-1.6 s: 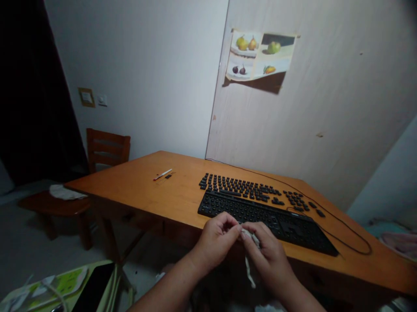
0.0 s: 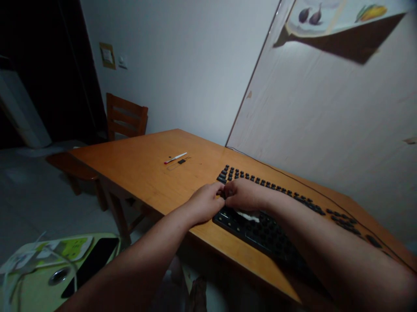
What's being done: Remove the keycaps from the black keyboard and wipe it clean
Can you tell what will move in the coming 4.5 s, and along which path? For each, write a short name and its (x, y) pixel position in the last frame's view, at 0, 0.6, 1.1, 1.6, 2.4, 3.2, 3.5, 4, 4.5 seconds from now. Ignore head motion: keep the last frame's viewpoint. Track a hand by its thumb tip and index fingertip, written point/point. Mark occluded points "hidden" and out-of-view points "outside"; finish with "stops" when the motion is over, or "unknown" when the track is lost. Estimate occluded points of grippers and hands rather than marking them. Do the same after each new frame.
crumpled white wipe: (246, 215) (261, 229) (281, 244) (310, 266) hidden (340, 298) (350, 304) outside (317, 269)
right hand: (230, 203)/(230, 205) (241, 211)/(242, 210) (258, 220)/(259, 218) (284, 233)/(283, 232) (284, 233)/(280, 232) (309, 251)/(303, 252) (318, 255)/(310, 256) (336, 264)/(326, 264) (306, 249)/(298, 244)

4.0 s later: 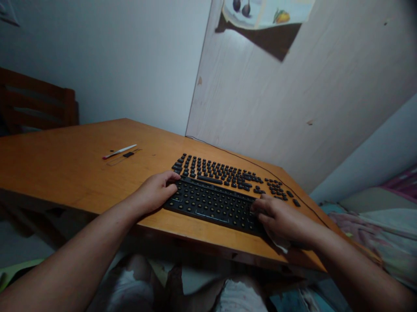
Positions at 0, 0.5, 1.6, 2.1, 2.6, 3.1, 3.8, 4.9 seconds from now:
crumpled white wipe: (278, 244) (248, 224) (245, 220) (229, 240) (247, 244) (194, 225) (193, 233) (204, 228)
right hand: (262, 216)/(257, 218) (242, 211)/(237, 209) (247, 216)/(241, 217) (217, 219)/(215, 222) (234, 219)/(231, 223) (184, 204)/(181, 206) (185, 208)/(181, 212) (193, 206)/(193, 209)

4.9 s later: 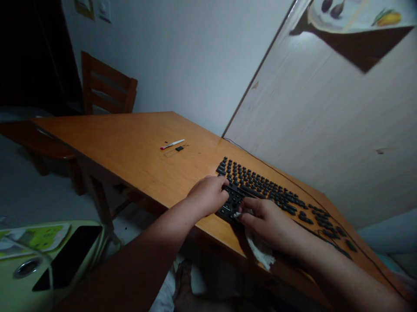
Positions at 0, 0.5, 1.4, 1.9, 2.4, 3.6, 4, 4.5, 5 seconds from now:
crumpled white wipe: (256, 245) (266, 245) (291, 266) (289, 264) (311, 280) (329, 286) (330, 291) (342, 303) (371, 308)
left hand: (224, 193)/(230, 186) (224, 193)/(230, 185) (223, 191)/(229, 184) (224, 190)/(229, 184) (225, 190)/(228, 183) (225, 190)/(225, 182) (225, 190)/(225, 181) (226, 190)/(225, 181) (262, 193)/(250, 177)
right hand: (242, 217)/(242, 219) (251, 213)/(252, 214) (278, 237)/(277, 237) (280, 239)/(279, 239) (298, 250)/(298, 248) (321, 264)/(321, 262) (317, 259)/(318, 261) (329, 271)/(332, 275) (361, 277)/(359, 275)

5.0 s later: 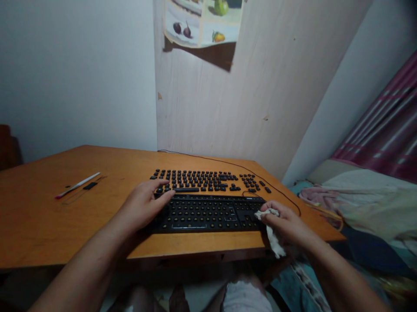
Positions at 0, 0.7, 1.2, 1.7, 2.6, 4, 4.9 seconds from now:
crumpled white wipe: (271, 231) (258, 210) (244, 208) (251, 208) (254, 211) (243, 212) (245, 218)
left hand: (175, 194)/(171, 184) (231, 238)/(226, 195) (231, 237)/(226, 199) (231, 235)/(225, 196) stops
right hand: (261, 214)/(263, 214) (252, 200)/(251, 199) (239, 200)/(236, 199) (247, 202)/(243, 201) (247, 203)/(244, 205) (246, 214)/(243, 215) (247, 219)/(243, 219)

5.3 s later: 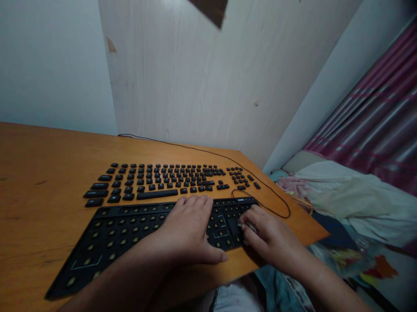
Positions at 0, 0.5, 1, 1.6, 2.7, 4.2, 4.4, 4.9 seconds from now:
crumpled white wipe: (247, 226) (263, 217) (258, 217) (257, 215) (264, 211) (261, 217) (264, 216) (241, 227)
left hand: (223, 258)/(214, 203) (223, 257)/(213, 201) (223, 256)/(213, 202) (223, 256)/(212, 200) (222, 255)/(212, 200) (225, 258)/(215, 205) (228, 262)/(215, 206) (229, 210)/(223, 219)
right hand: (248, 230)/(244, 230) (261, 209)/(259, 210) (251, 211)/(247, 207) (256, 211)/(251, 210) (266, 212)/(257, 207) (260, 211)/(254, 208) (256, 203)/(257, 202) (232, 210)/(231, 202)

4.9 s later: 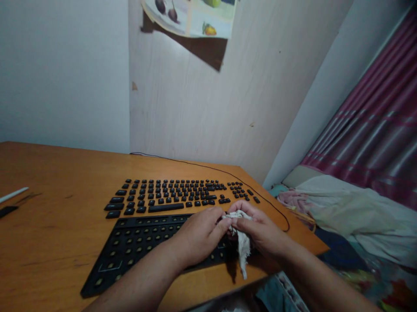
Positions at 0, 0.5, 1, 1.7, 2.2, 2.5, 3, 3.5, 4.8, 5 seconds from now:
crumpled white wipe: (242, 236) (238, 233) (230, 225) (243, 241) (246, 241) (225, 219) (243, 234) (236, 225) (264, 221) (264, 221)
left hand: (231, 220)/(226, 229) (228, 212)/(223, 227) (222, 206)/(217, 222) (228, 219)/(228, 226) (227, 222)/(223, 231) (223, 210)/(221, 230) (229, 224)/(230, 220) (225, 218)/(224, 230) (208, 220)/(206, 221) (208, 221)/(206, 222)
right hand: (234, 220)/(232, 214) (234, 215)/(231, 216) (224, 228)/(222, 213) (229, 224)/(230, 227) (231, 224)/(232, 225) (232, 231)/(224, 223) (231, 216)/(234, 221) (230, 227)/(227, 223) (268, 222)/(264, 222) (268, 223)/(266, 223)

